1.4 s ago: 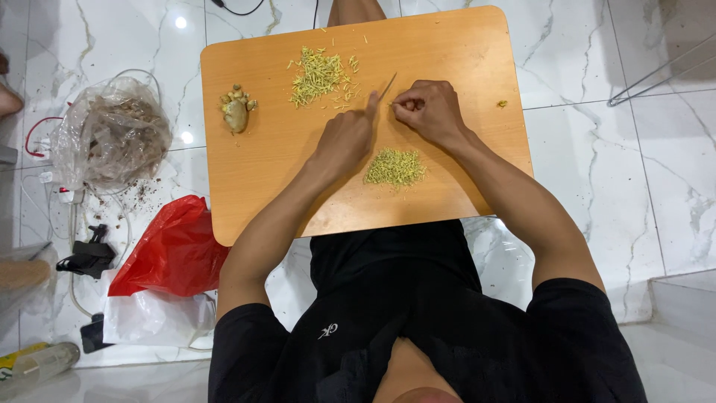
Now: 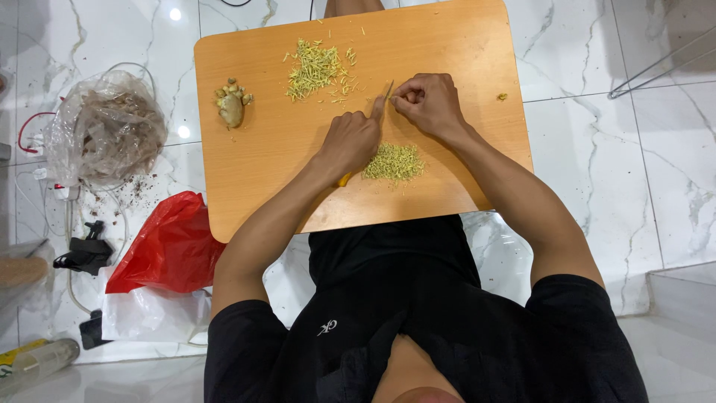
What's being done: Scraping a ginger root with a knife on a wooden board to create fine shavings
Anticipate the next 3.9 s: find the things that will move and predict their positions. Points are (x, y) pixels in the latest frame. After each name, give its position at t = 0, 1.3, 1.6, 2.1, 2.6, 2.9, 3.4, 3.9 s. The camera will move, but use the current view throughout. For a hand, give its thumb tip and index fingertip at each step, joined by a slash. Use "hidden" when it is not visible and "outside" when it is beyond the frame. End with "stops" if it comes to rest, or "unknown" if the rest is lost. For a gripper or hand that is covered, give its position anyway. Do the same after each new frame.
yellow-handled knife: (375, 116) (376, 116) (378, 117) (378, 117) (380, 116) (361, 101) (375, 119) (357, 80)
small bunch of ginger strips: (390, 97) (393, 97) (393, 96) (393, 96) (393, 95) (390, 95) (404, 113) hidden
left hand: (376, 128)/(377, 94) (376, 126)/(377, 101) (375, 128)/(379, 98) (375, 132)/(378, 102) (376, 131)/(379, 100) (362, 106)/(367, 88) (363, 128)/(351, 146) (355, 87)/(361, 85)
right hand: (396, 101)/(397, 100) (400, 100)/(398, 100) (398, 99)/(397, 98) (399, 99)/(397, 99) (402, 99)/(400, 100) (407, 89)/(408, 94) (409, 84)/(404, 81) (399, 90)/(407, 92)

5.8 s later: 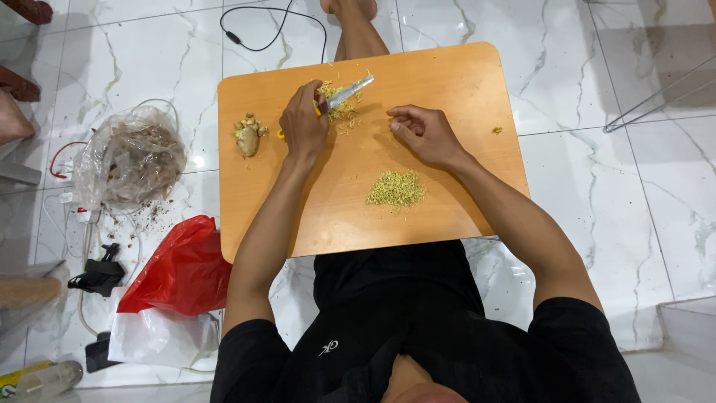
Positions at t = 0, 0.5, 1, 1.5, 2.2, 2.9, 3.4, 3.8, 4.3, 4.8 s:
yellow-handled knife: (329, 105) (327, 107) (326, 105) (378, 141) (382, 149) (381, 159) (379, 153) (380, 154) (381, 154) (378, 149)
left hand: (322, 98)/(321, 83) (319, 109)/(322, 101) (317, 112)/(323, 94) (386, 138)/(388, 127) (380, 133)/(394, 124) (386, 141)/(395, 135) (391, 149)/(395, 131) (386, 150)/(390, 143) stops
right hand: (395, 128)/(388, 116) (396, 124)/(390, 116) (396, 121)/(389, 116) (394, 125)/(383, 122) (390, 131)/(386, 134) (391, 135)/(389, 138) (397, 133)/(390, 133) (392, 148)/(388, 146) stops

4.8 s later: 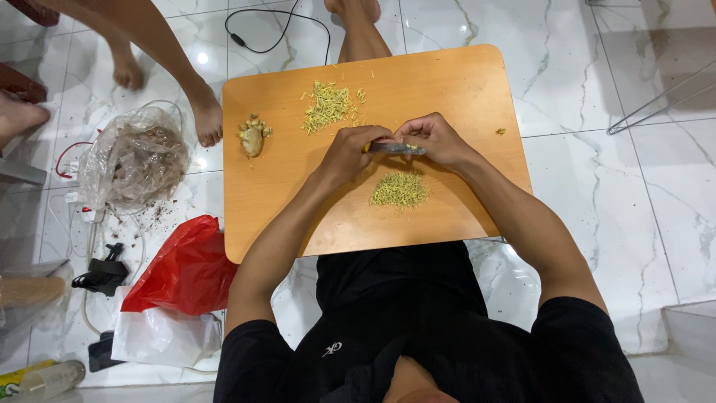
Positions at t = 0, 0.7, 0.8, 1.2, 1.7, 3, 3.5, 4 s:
yellow-handled knife: (380, 148) (366, 113) (374, 129) (381, 145) stops
left hand: (389, 149)/(395, 143) (372, 144)/(374, 105) (372, 152)/(379, 110) (379, 163)/(389, 129) stops
right hand: (395, 143)/(393, 143) (401, 139)/(400, 134) stops

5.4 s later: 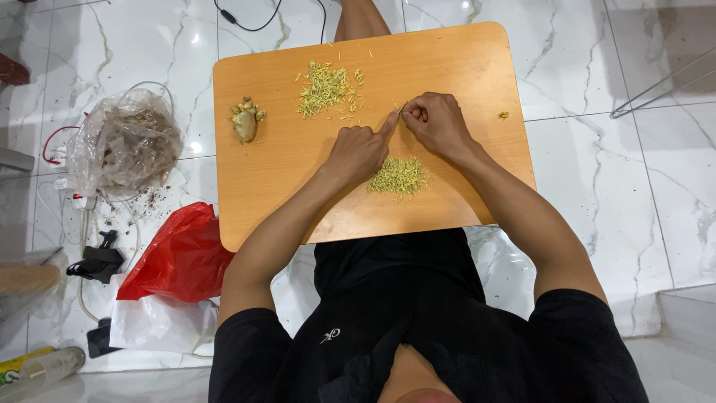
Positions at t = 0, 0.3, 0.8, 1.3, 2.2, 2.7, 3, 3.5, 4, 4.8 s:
yellow-handled knife: (386, 131) (387, 131) (387, 130) (387, 131) (360, 118) (322, 86) (319, 83) (319, 92) (315, 70) (373, 131)
left hand: (382, 145)/(394, 113) (382, 144)/(395, 112) (383, 147)/(393, 115) (383, 147)/(395, 115) (374, 122)/(376, 133) (311, 99)/(316, 91) (319, 84)/(316, 87) (320, 90)/(317, 83) (325, 73)/(329, 64) (383, 112)/(389, 112)
right hand: (409, 118)/(405, 115) (407, 120)/(408, 119) (409, 120)/(408, 119) (409, 122)/(407, 118) (423, 103)/(421, 117) (406, 113)/(401, 109) (405, 113)/(401, 108) (402, 109)/(402, 108) (399, 106)/(396, 107) (387, 119)/(383, 113)

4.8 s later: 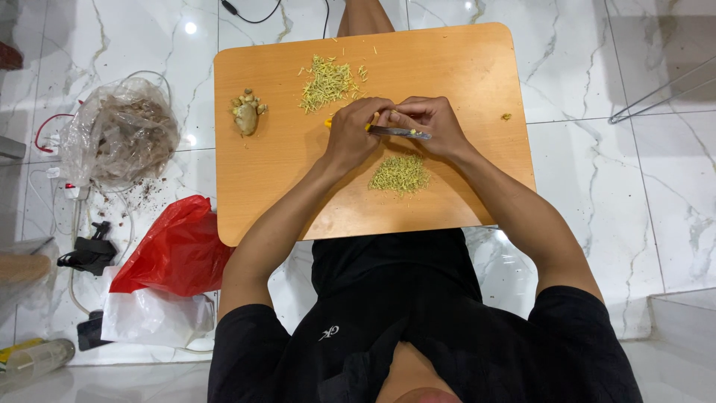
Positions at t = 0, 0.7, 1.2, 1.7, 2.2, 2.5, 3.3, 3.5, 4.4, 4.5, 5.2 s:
right hand: (389, 119)/(385, 112) (398, 114)/(391, 115) (401, 117)/(395, 119) (401, 111)/(393, 116) (402, 120)/(397, 119) (402, 120)/(397, 119) (402, 117)/(399, 117) (401, 115)/(399, 114) (402, 112)/(397, 111) (403, 113)/(396, 110) (397, 121)/(396, 116)

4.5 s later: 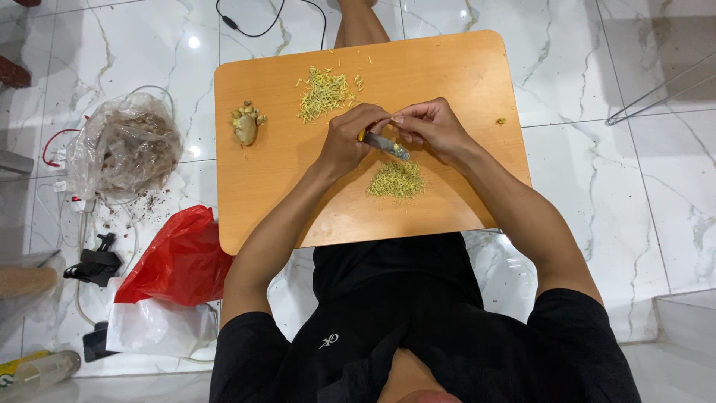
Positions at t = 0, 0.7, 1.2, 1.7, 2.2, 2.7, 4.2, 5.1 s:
yellow-handled knife: (371, 139) (374, 134) (372, 131) (377, 143) (373, 150) (374, 149) (381, 139) (360, 124)
left hand: (386, 118)/(390, 119) (380, 130)/(387, 123) (372, 148)/(376, 116) (377, 154)/(382, 127) (376, 155)/(381, 129) (379, 152)/(383, 127) (381, 150)/(385, 126) (357, 130)/(366, 121)
right hand: (398, 120)/(391, 118) (393, 128)/(391, 124) (398, 128)/(395, 123) (398, 130)/(396, 123) (399, 128)/(399, 123) (400, 127)/(399, 120) (404, 128)/(401, 119) (411, 120)/(414, 117)

